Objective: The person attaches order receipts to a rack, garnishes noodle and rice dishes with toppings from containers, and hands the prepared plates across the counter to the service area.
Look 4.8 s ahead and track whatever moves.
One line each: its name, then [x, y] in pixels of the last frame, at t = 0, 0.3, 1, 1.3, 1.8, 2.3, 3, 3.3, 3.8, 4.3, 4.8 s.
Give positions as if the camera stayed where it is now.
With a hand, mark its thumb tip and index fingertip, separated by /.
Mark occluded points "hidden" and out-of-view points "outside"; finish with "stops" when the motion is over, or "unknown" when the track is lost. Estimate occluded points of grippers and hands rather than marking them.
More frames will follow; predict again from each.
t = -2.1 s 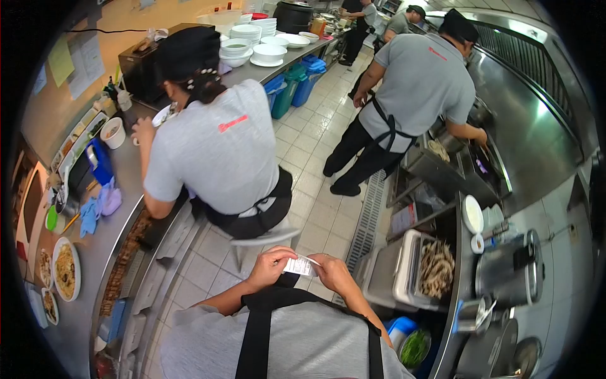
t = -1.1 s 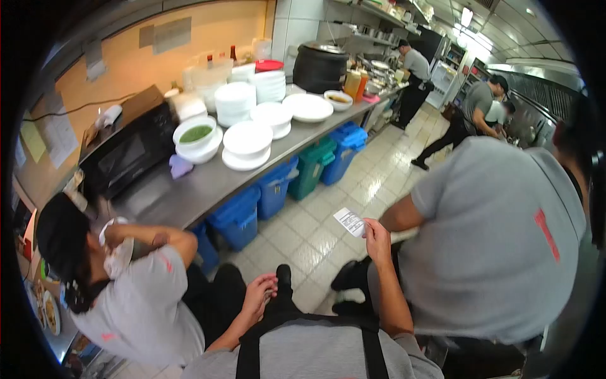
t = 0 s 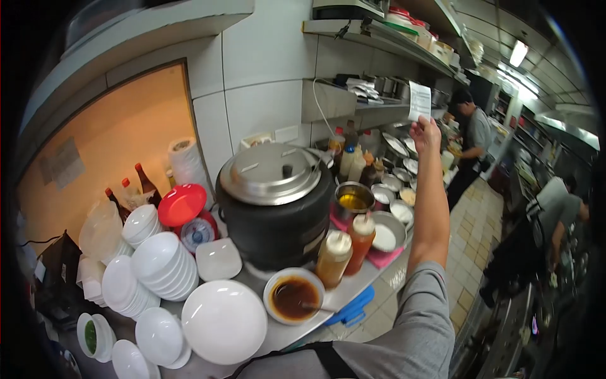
small white order receipt: [419, 101] [395, 55] hidden hidden hidden hidden hidden hidden hidden hidden hidden
left hand: [213, 366]/[218, 363] [210, 378]/[214, 372] [216, 373]/[217, 372] [215, 374]/[221, 372] outside unknown
right hand: [420, 116]/[422, 114] [395, 65]/[398, 65] [383, 58]/[376, 58] [292, 33]/[287, 27] unknown

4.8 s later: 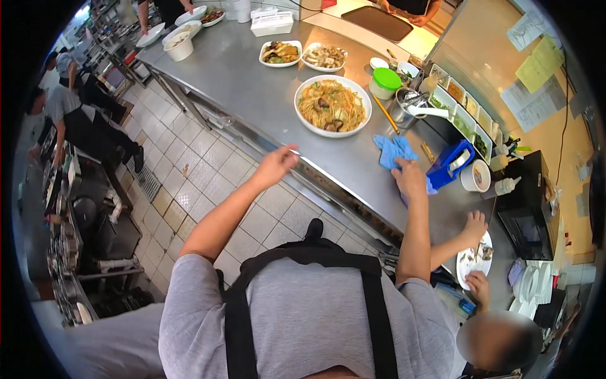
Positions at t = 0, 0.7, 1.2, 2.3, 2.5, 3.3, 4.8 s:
large white bowl of noodles: [332, 105] [337, 102] [352, 120] [361, 121] stops
left hand: [298, 159]/[298, 147] [301, 104]/[308, 101] [316, 114]/[325, 112] [306, 112]/[309, 111] [302, 110]/[307, 110] [283, 103]/[284, 99] [280, 108]/[281, 108]
right hand: [396, 171]/[400, 162] [361, 129]/[365, 117] [429, 116]/[430, 113] [440, 97]/[441, 98] [436, 84]/[435, 85] [391, 99]/[387, 95] [431, 85]/[428, 83]

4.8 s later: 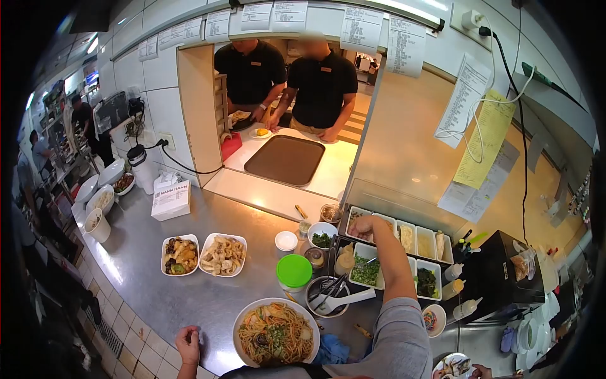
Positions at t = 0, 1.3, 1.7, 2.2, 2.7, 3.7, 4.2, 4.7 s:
right hand: [353, 238]/[349, 238] [266, 339]/[269, 337] [301, 362]/[304, 360] [347, 375]/[353, 372] [337, 376]/[342, 371] [344, 364]/[347, 366] stops

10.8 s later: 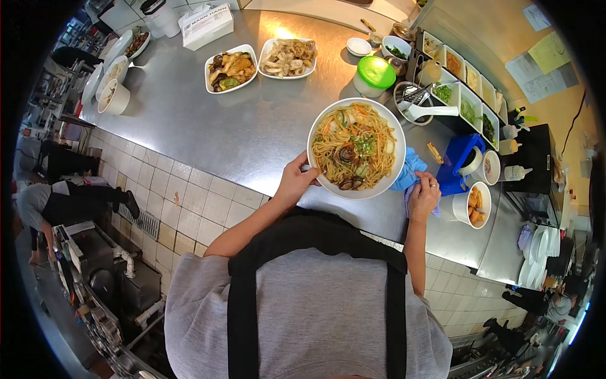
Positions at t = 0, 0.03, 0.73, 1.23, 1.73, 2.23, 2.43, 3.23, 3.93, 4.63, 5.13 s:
large white bowl of noodles: [356, 148] [356, 148] [355, 151] [340, 155] [341, 150] [342, 150] [342, 150] [345, 149] [342, 148] [349, 141] [349, 141]
metal tongs: [417, 95] [417, 95] [417, 95] [417, 95] [411, 95] [397, 109] [337, 126] [351, 125] [441, 108] [422, 102] [422, 102]
left hand: [318, 170]/[321, 153] [318, 170]/[320, 153] [319, 168]/[321, 151] [296, 136]/[299, 129] [295, 161]/[292, 147] [303, 172]/[297, 151] [303, 173]/[295, 151] [303, 173]/[296, 150] [303, 171]/[298, 151] [204, 148]/[198, 138] [202, 133]/[190, 121]
right hand: [421, 183]/[418, 173] [421, 183]/[417, 173] [421, 182]/[418, 174] [453, 177]/[451, 174] [424, 98]/[420, 94] [423, 114]/[411, 106] [356, 132]/[344, 124] [361, 128]/[351, 121] [463, 123]/[458, 114] outside unknown

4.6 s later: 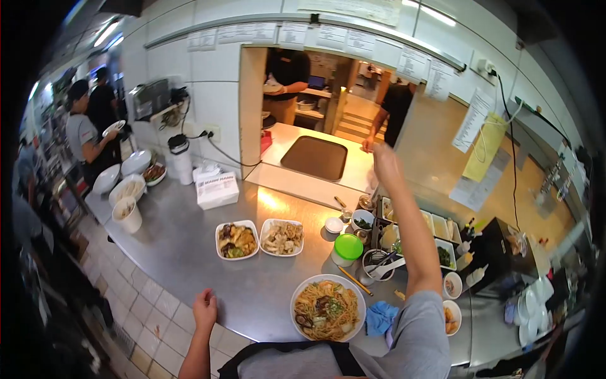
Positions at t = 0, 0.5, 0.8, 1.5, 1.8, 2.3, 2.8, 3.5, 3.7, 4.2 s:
white order receipt: [360, 44] [360, 44] [360, 44] [360, 44] [368, 45] [390, 53] stops
short white order receipt: [331, 38] [331, 38] [331, 38] [331, 38] [331, 38] [326, 37] [356, 43] stops
white order receipt: [292, 36] [292, 36] [292, 36] [292, 36] [292, 36] [292, 36] [292, 36] [328, 36] [327, 40] [331, 40]
left hand: [214, 300]/[209, 290] [213, 287]/[204, 274] [214, 287]/[205, 274] [214, 286]/[204, 273] [213, 286]/[203, 272] [203, 282]/[195, 267] [180, 269]/[174, 256] stops
right hand: [375, 152]/[374, 150] [431, 84]/[434, 73] [437, 85]/[441, 70] [394, 61]/[390, 46] [369, 59]/[365, 46] [333, 46]/[328, 34] [348, 45]/[344, 32] [329, 51]/[328, 39] [327, 54]/[325, 42] [334, 47]/[334, 38]

